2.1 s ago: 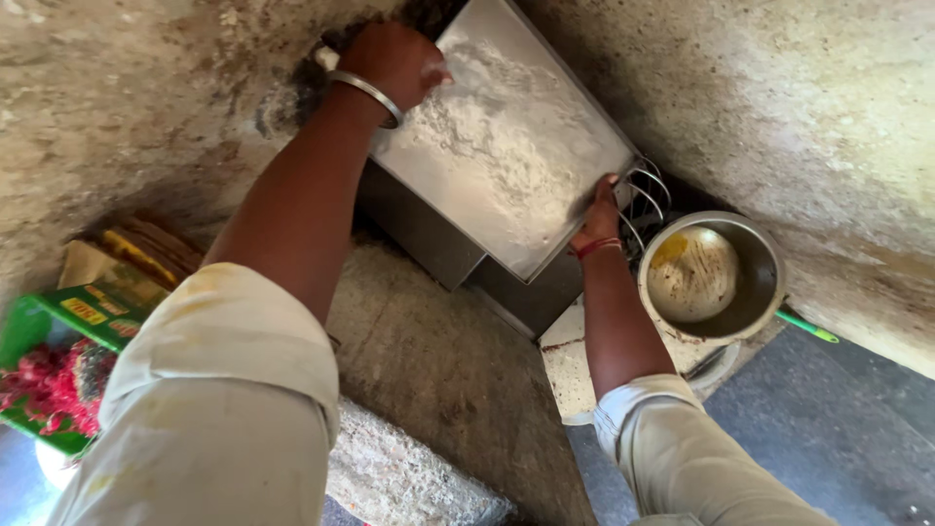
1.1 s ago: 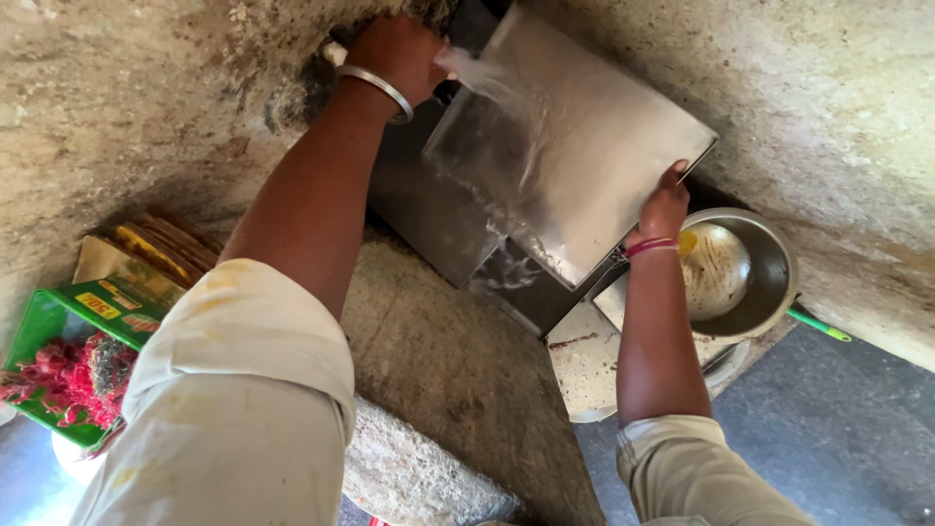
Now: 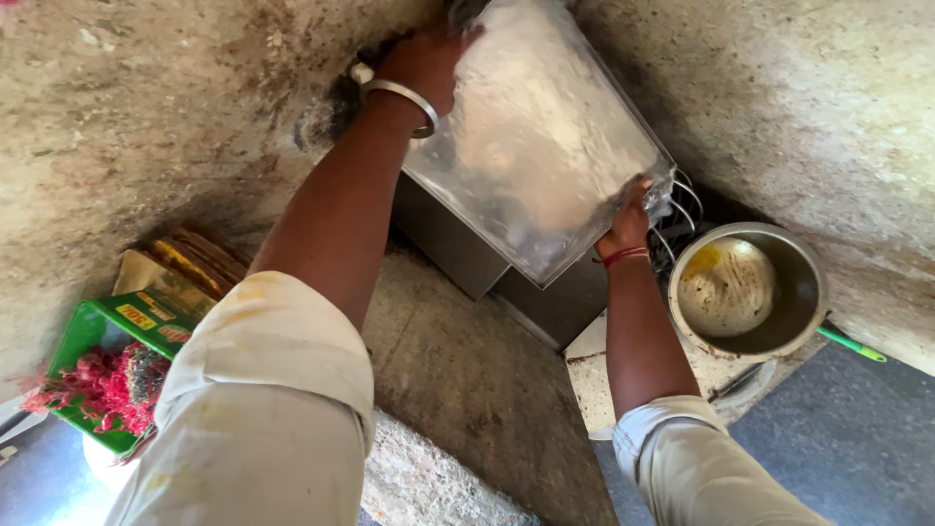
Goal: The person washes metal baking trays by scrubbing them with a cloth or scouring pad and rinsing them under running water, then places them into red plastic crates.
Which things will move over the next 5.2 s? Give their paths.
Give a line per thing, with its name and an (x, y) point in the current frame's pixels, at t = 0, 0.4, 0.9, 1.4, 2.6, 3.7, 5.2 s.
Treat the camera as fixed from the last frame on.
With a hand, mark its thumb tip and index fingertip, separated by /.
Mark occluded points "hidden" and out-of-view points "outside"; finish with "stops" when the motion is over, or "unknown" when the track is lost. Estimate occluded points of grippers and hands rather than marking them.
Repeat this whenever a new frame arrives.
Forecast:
shiny metal baking tray: (538, 139) (510, 129) (483, 126) (497, 135) (567, 215) (513, 183) (512, 146)
left hand: (443, 73)/(473, 27) (440, 72)/(458, 52) (438, 73)/(439, 69) (447, 91)/(440, 76) (469, 57)/(440, 73) (479, 60)/(440, 71) (459, 80)/(437, 63)
right hand: (644, 176)/(618, 171) (588, 150)/(607, 142) (493, 29)/(481, 42) (456, 36)/(477, 55) (667, 232)/(672, 207) (646, 203)/(608, 207) (645, 182)/(613, 197)

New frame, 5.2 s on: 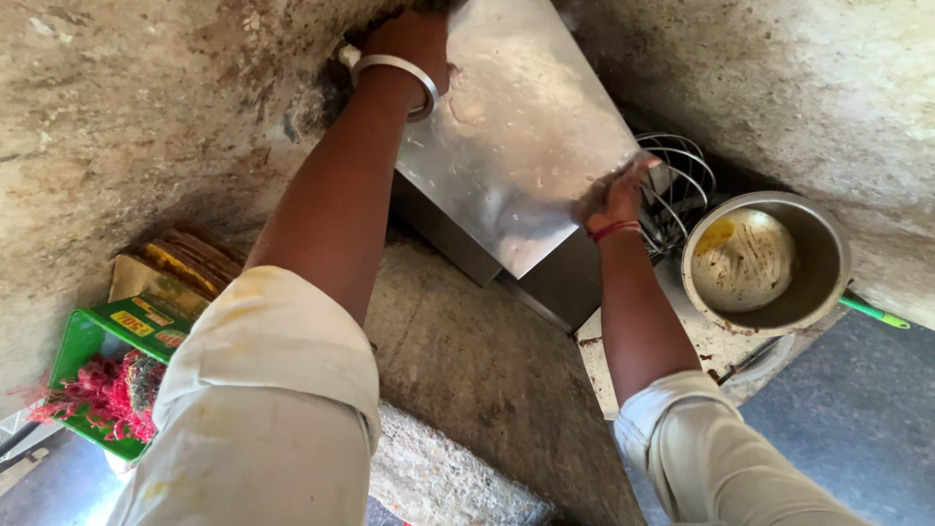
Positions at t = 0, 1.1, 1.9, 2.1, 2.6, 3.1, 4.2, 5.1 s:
shiny metal baking tray: (511, 131) (547, 149) (522, 418) (595, 473) outside outside outside outside
left hand: (453, 64)/(430, 48) (484, 182)/(493, 182) outside outside outside outside outside outside
right hand: (649, 162)/(617, 179) (568, 129)/(594, 111) outside outside outside unknown

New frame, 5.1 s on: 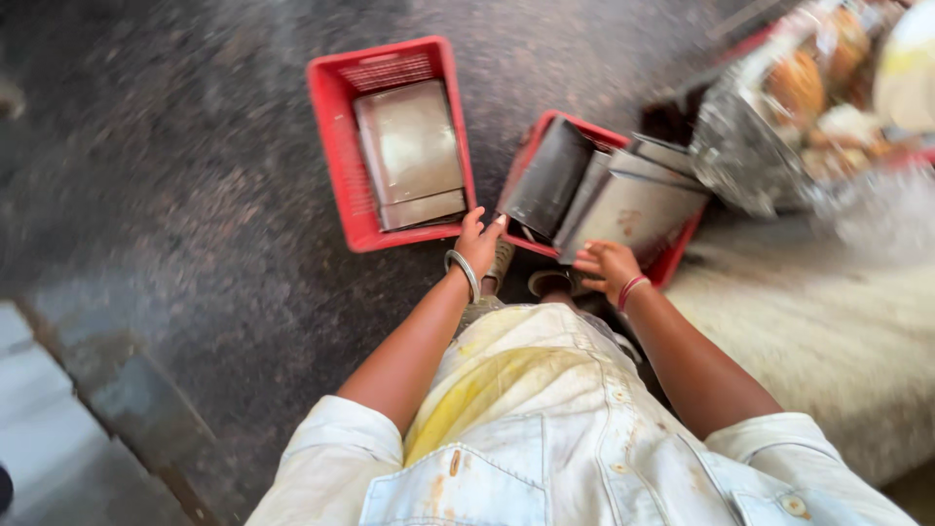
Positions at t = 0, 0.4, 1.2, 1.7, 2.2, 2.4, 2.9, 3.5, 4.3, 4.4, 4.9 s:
metal tray with brown blotches: (636, 216) (636, 216) (646, 164) (778, 212) (901, 231) outside outside (916, 467) outside outside outside
metal tray with a brown streak: hidden hidden (588, 165) (590, 157) (592, 183) (613, 230) (754, 387) (568, 278) (517, 287) (545, 285) (934, 306)
left hand: (497, 218)/(479, 207) (520, 226)/(503, 213) (504, 227)/(488, 213) (544, 220)/(539, 224) (601, 236)/(589, 230) (672, 241)/(653, 204) (858, 315)/(881, 352) (526, 266)/(508, 266) (499, 306)/(478, 297) (514, 299)/(498, 293) (780, 385)/(759, 374)
right hand: (589, 244)/(583, 243) (598, 223)/(593, 220) (615, 179)/(611, 183) (774, 238)/(755, 231) (886, 261)/(893, 257) outside outside outside (821, 455)/(806, 444) (861, 475)/(850, 468) (780, 471)/(751, 429)

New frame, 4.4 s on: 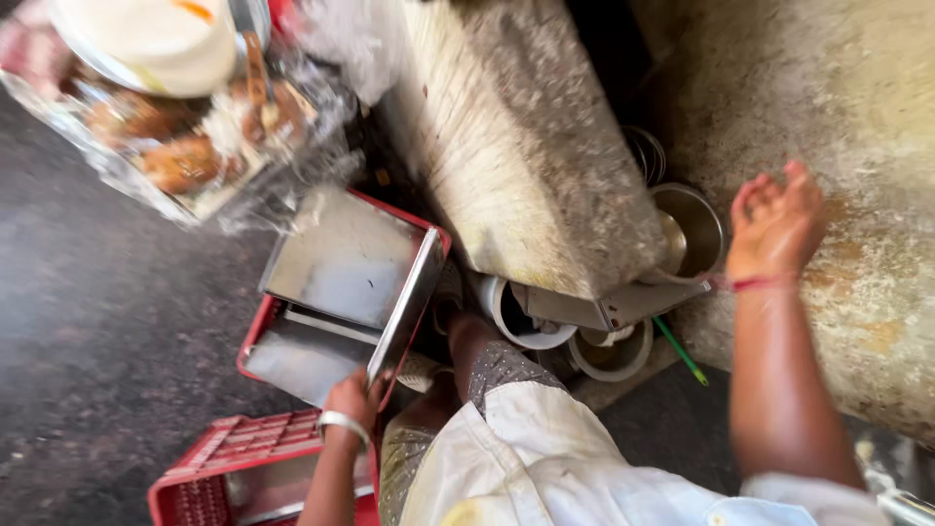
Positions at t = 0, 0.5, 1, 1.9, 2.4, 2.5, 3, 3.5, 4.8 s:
metal tray with brown blotches: (826, 67) outside hidden hidden hidden hidden hidden hidden hidden
metal tray with a brown streak: (406, 307) (547, 42) outside hidden hidden hidden hidden hidden hidden
metal tray with a dark speck: (343, 260) (343, 260) (343, 260) (343, 260) (343, 260) (343, 260) (262, 178) (251, 183) (694, 116)
left hand: (380, 371)/(367, 378) (464, 410)/(440, 413) (705, 287)/(675, 249) (302, 298)/(291, 305) (242, 184)/(231, 171) (246, 183)/(236, 169) (257, 160)/(254, 161) (290, 200)/(284, 186) (678, 13)/(664, 0)
right hand: (783, 175)/(772, 171) (655, 373)/(599, 338) outside (377, 247)/(372, 224) (430, 276)/(429, 257) (426, 274)/(425, 255) (417, 266)/(417, 243) (411, 242)/(410, 211) (712, 202)/(682, 199)

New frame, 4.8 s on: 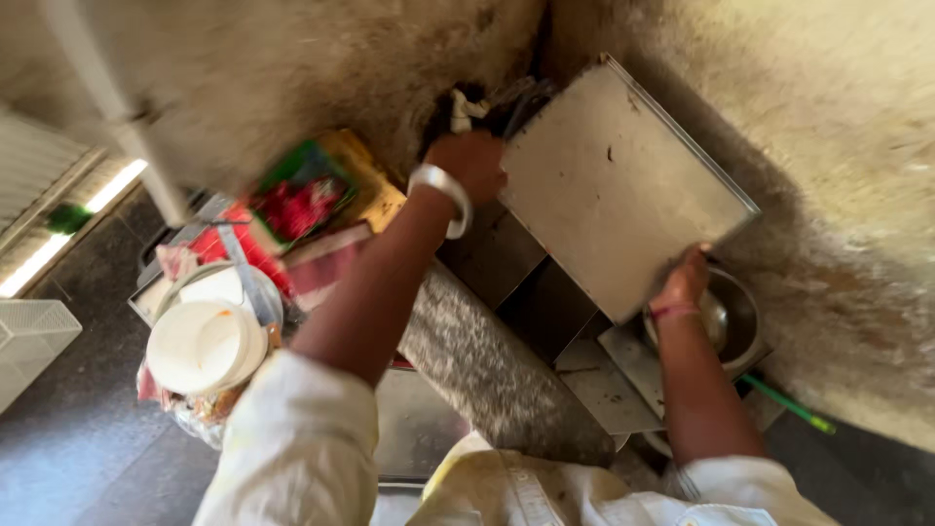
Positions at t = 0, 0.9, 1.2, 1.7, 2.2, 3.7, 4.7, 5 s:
metal tray with a dark speck: (621, 187) (568, 190) (551, 202) (587, 181) (569, 180) (556, 166) (556, 180) (603, 189)
left hand: (499, 173)/(485, 165) (520, 120)/(520, 120) (522, 114)/(530, 114) (520, 120)/(511, 119) (525, 122)/(514, 119) (530, 106)/(501, 132) (513, 130)/(502, 118) (567, 193)/(554, 176)
right hand: (707, 246)/(680, 244) (637, 243)/(614, 255) (619, 246)/(604, 261) (651, 242)/(640, 246) (641, 229)/(618, 236) (564, 150)/(568, 155) (585, 261)/(591, 266) (654, 271)/(653, 257)

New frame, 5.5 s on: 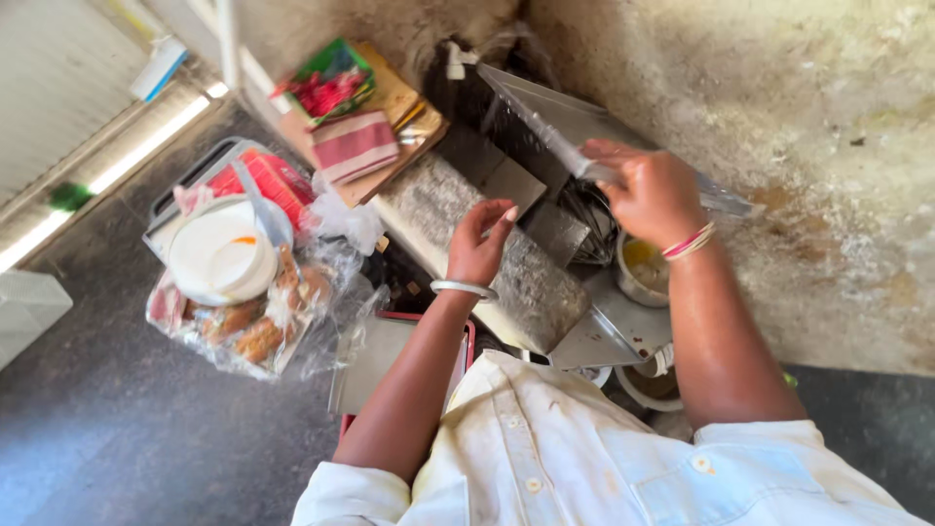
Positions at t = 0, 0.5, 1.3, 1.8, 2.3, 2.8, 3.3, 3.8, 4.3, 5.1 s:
metal tray with a dark speck: (606, 146) (588, 250) (577, 217) (577, 214) (620, 205) (607, 204) (614, 211) (636, 198) (623, 200) (653, 229)
red scrubbing cloth: (324, 91) (324, 91) (324, 91) (498, 36) (610, 166) (670, 143) (665, 144) (524, 155) (536, 138) (685, 149)
left hand: (515, 213)/(510, 204) (481, 291)/(527, 303) (513, 275)/(479, 243) (510, 282)/(476, 240) (534, 274)/(507, 225) (520, 253)/(488, 216) (521, 249)/(495, 210) (543, 247)/(509, 212) (526, 251)/(502, 207) (541, 241)/(535, 197)
right hand: (605, 179)/(596, 152) (488, 261)/(493, 210) (494, 58)/(477, 60) (516, 34)/(506, 26) (606, 168)/(606, 155) (645, 162)/(644, 152) (650, 181)/(646, 142) (530, 172)/(513, 163) (542, 150)/(539, 153) (712, 148)/(712, 142)

